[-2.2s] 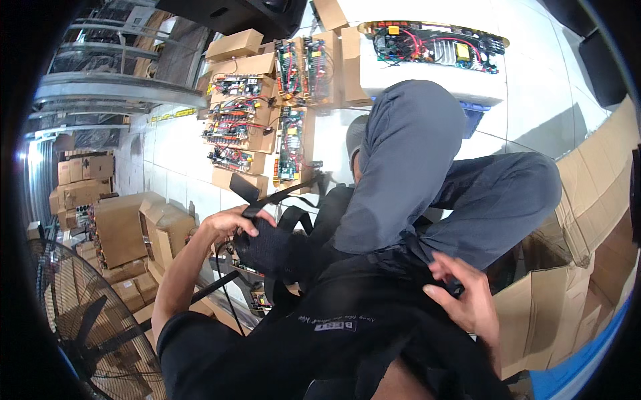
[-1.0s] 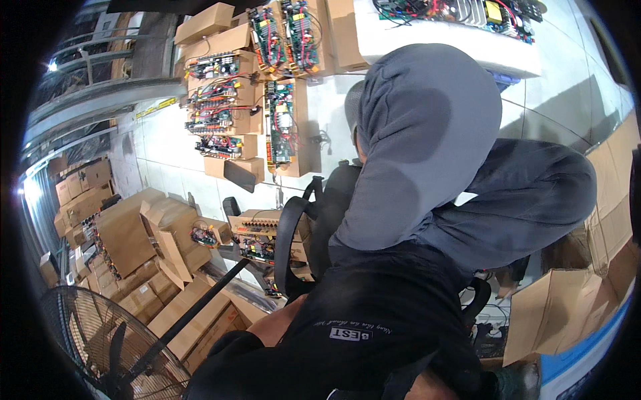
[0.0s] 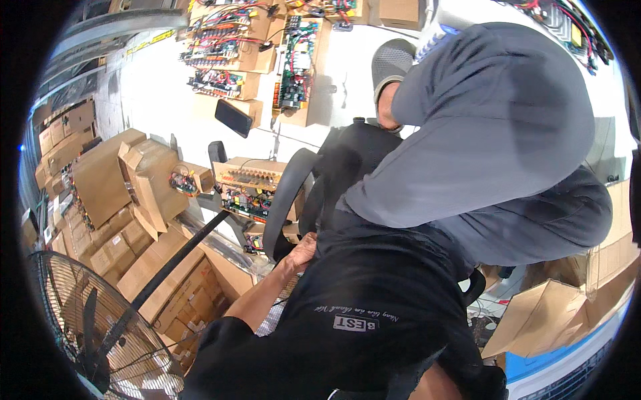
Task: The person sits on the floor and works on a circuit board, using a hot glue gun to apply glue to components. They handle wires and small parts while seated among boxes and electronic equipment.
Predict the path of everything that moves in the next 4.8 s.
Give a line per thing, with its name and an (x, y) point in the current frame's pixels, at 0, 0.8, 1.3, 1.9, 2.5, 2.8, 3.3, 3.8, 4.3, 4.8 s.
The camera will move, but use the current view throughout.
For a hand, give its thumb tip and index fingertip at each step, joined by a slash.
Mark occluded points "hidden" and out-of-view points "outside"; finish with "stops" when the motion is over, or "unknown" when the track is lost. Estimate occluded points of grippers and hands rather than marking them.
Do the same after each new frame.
left hand: (325, 241)/(324, 237) (329, 243)/(350, 257) (418, 182)/(418, 275) (463, 263)/(425, 271) (453, 268)/(421, 262) (436, 271)/(416, 262) (437, 279)/(415, 266) (459, 285)/(435, 267) (458, 274)/(431, 258) outside
right hand: (362, 72)/(366, 64) (465, 155)/(459, 143) (449, 300)/(449, 287) (415, 351)/(403, 348) (433, 277)/(420, 290) (429, 278)/(419, 288) (424, 277)/(415, 277) (416, 289)/(411, 286) (514, 260)/(511, 249) unknown

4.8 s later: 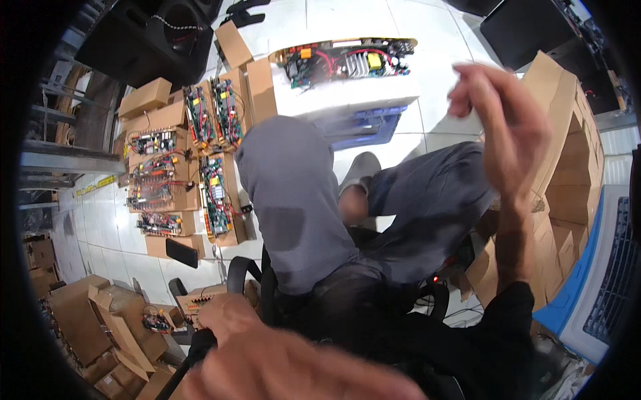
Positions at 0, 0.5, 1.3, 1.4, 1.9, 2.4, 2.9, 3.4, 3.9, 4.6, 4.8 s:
long amplifier circuit board: (346, 63) (346, 63) (346, 63) (346, 63) (346, 63) (371, 70) (371, 72) (374, 69) (373, 70) (378, 80) (386, 76)
left hand: outside/(368, 389) outside/(392, 373) (300, 38)/(296, 47) (313, 28)/(303, 35) (372, 39)/(366, 30) (377, 59)/(372, 47) (384, 57)/(371, 50) (389, 62)/(386, 41) (372, 80)/(383, 38) (370, 82)/(376, 41) (369, 87)/(368, 50)
right hand: (466, 86)/(455, 71) (405, 18)/(408, 15) (443, 43)/(441, 43) (450, 45)/(448, 44) (411, 41)/(411, 36) (405, 51)/(407, 49) (403, 57)/(404, 55) (402, 52)/(404, 48) (406, 50)/(408, 41) (419, 47)/(423, 34) (440, 62)/(437, 70)

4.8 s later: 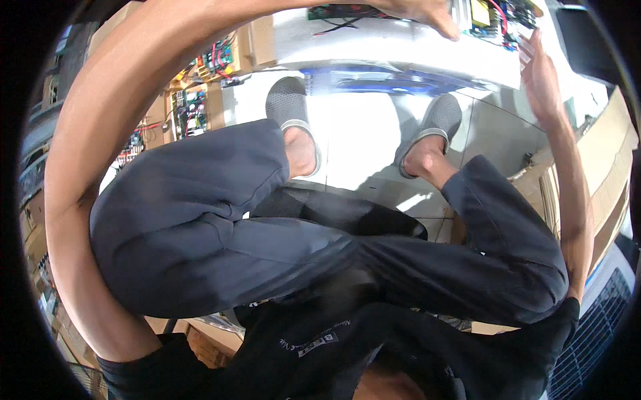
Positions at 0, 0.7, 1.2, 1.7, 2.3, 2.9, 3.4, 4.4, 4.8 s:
long amplifier circuit board: (456, 15) (408, 2) (410, 10) (387, 53) (428, 68) (472, 81) (483, 84) (471, 82) (468, 82)
white foam block: (391, 42) (405, 32) (409, 34) outside stops
right hand: (535, 34)/(517, 35) (515, 47)/(480, 42) (512, 51)/(474, 48) (516, 78)/(488, 86) (511, 81)/(521, 50) (512, 77)/(523, 63) (523, 72)/(520, 66) (510, 66)/(511, 67) (503, 65)/(500, 56)

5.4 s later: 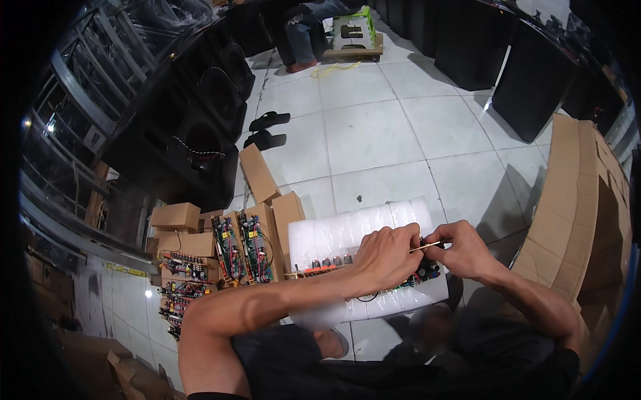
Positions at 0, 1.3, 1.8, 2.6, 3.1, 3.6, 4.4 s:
long amplifier circuit board: (416, 272) (382, 277) (391, 277) (401, 280) (401, 278) (384, 274) (387, 271)
left hand: (414, 255)/(407, 247) (407, 257)/(405, 245) (411, 254)/(400, 248) (412, 253)/(403, 250) (412, 253)/(404, 249) (402, 273)/(399, 250) (403, 272)/(403, 256)

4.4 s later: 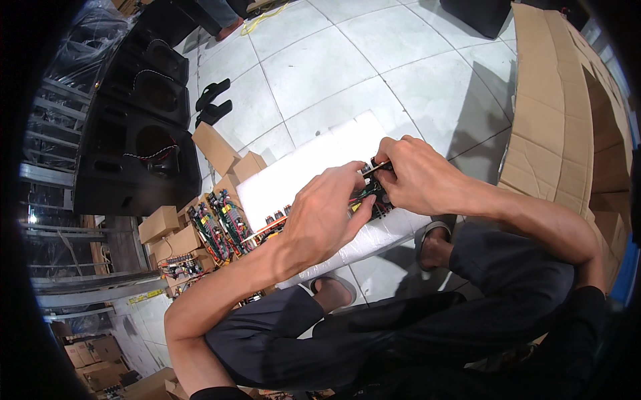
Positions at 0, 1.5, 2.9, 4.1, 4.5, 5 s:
long amplifier circuit board: (356, 205) (292, 170) (329, 174) (333, 173) stops
teal hot glue gun: hidden hidden (506, 264) (515, 274) (516, 279) (520, 281)
left hand: (368, 203)/(361, 185) (311, 177)/(306, 164) (338, 198)/(333, 178) stops
right hand: (387, 176)/(394, 168) (580, 348)/(578, 349) (496, 305)/(502, 299) (505, 315)/(511, 310) (504, 314)/(510, 309) (515, 313)/(516, 310)

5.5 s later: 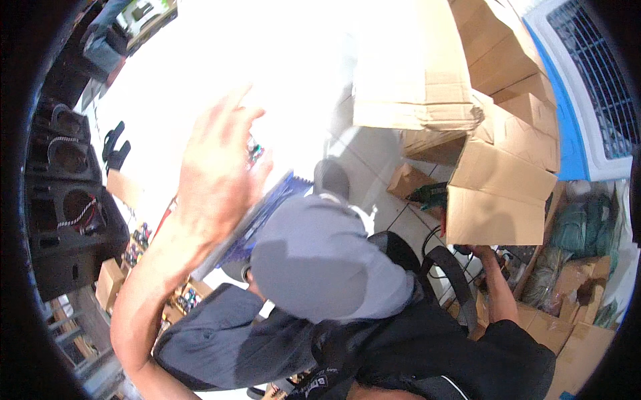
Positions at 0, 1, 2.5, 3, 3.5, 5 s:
long amplifier circuit board: (252, 155) (198, 176) (224, 178) (233, 179) (231, 179) (235, 176)
teal hot glue gun: (433, 200) (434, 211) (354, 158) (350, 150) (351, 152) (341, 160)
large open cardboard box: (476, 125) (477, 82) (432, 45) stops
left hand: (274, 145)/(269, 111) (446, 117)/(465, 82) (221, 178)/(209, 163) (224, 183)/(215, 176) (220, 183)/(218, 186) (221, 181)/(216, 187)
right hand: (462, 238)/(464, 229) (439, 240)/(440, 229) (378, 204)/(363, 185) (353, 219)/(335, 171) (343, 220)/(330, 177) (334, 206)/(320, 183)

